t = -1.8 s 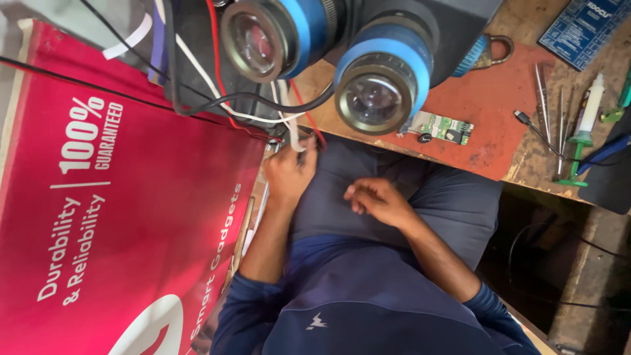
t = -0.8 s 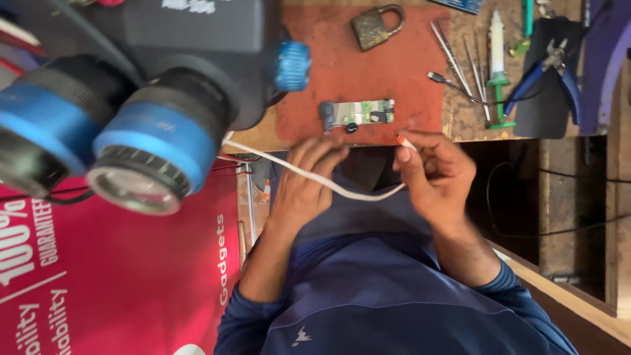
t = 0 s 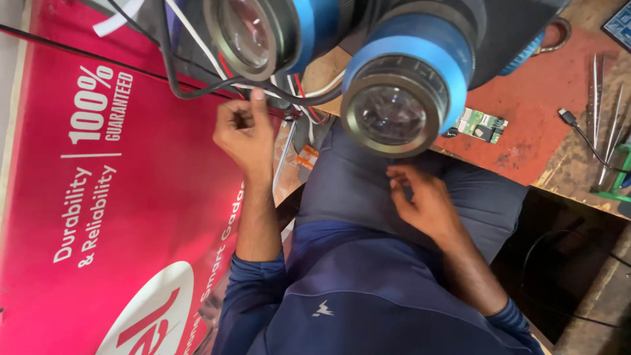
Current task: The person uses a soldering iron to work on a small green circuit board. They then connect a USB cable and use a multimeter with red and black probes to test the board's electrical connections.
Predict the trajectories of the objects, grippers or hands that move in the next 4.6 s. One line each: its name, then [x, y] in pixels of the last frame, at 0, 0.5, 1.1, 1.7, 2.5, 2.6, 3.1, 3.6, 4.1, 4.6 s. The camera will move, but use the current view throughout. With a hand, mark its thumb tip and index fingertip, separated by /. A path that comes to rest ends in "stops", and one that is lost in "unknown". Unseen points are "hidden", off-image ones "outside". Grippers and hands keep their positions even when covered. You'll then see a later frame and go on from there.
red USB cable: [225, 71] [243, 86] [298, 147] [354, 182] [476, 172] [480, 169] [483, 160] [480, 153] [477, 154] [479, 181]
small green circuit board: [478, 124] [478, 124] [478, 124] [478, 124] [478, 124] [501, 125] [497, 123] [493, 119] [494, 118] [495, 126]
thin black cable: [148, 74] [161, 64] [221, 148] [313, 176] [334, 139] stops
left hand: [259, 87]/[247, 100] [236, 89]/[235, 83] [321, 147]/[330, 146] [368, 180]/[381, 178] [488, 155]/[504, 134] [499, 146]/[513, 117] [494, 138]/[506, 116] [494, 133]/[506, 111] [497, 132]/[507, 107] [504, 143]/[512, 108]
right hand: [393, 187]/[391, 170] [376, 191]/[372, 174] [356, 204]/[355, 194] [442, 191]/[435, 187] [532, 142]/[546, 134] [535, 139]/[548, 130] [539, 140]/[543, 126] [542, 137]/[537, 121] [538, 137]/[534, 121] [584, 126]/[598, 117]

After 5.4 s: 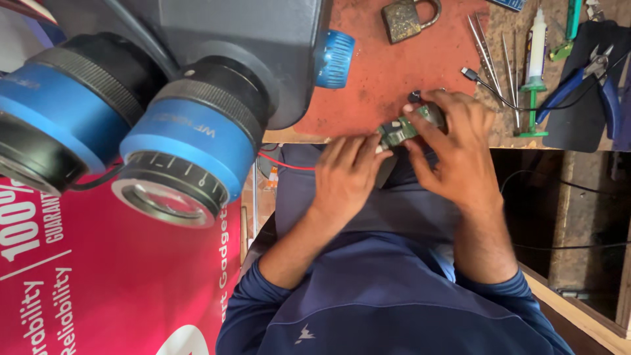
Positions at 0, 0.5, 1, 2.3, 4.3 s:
red USB cable: [301, 169] [271, 157] [338, 143] [278, 150] [278, 150]
small green circuit board: [409, 125] [406, 116] [408, 119] [420, 114] [407, 102]
left hand: [389, 154]/[378, 132] [372, 136]/[367, 118] [330, 152]/[331, 138] [334, 161]/[311, 165] unknown
right hand: [411, 142]/[412, 108] [401, 132]/[402, 108] [432, 132]/[432, 92] [419, 133]/[415, 106] [416, 164]/[414, 157]

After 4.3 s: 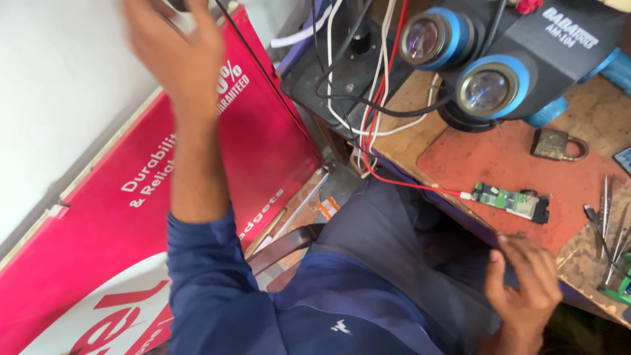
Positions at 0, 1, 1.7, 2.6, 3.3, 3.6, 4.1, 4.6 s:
red multimeter probe: hidden [358, 229] [419, 265] [489, 249] stops
black multimeter probe: hidden [363, 230] [405, 248] [433, 185] [443, 198] [444, 202] [454, 204] [460, 208]
right hand: [498, 247]/[502, 240] [381, 278]/[374, 247] [417, 252]/[414, 243] [482, 242]/[500, 237] [492, 235]/[497, 227] [488, 236]/[492, 228] stops

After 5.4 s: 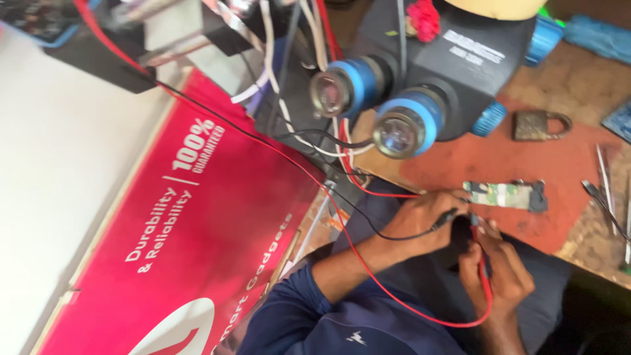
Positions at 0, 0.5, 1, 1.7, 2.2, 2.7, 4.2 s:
small green circuit board: [505, 194] [505, 194] [505, 194] [505, 194] [505, 194] [505, 194] [500, 220]
red multimeter probe: [480, 252] [481, 256] [481, 260] [477, 258] [477, 252] [441, 260] hidden
black multimeter probe: [447, 217] [449, 220] [451, 224] [446, 225] [445, 229] [375, 218] hidden
left hand: [457, 211]/[458, 204] [458, 214]/[459, 205] [459, 218]/[462, 208] [459, 217]/[461, 209] [461, 218]/[463, 214] [391, 216]/[376, 205] [459, 220]/[463, 211]
right hand: [479, 242]/[483, 229] [480, 244]/[483, 233] [480, 246]/[484, 236] [475, 245]/[479, 232] [475, 248]/[482, 235] [425, 273]/[434, 263] [495, 234]/[497, 204]

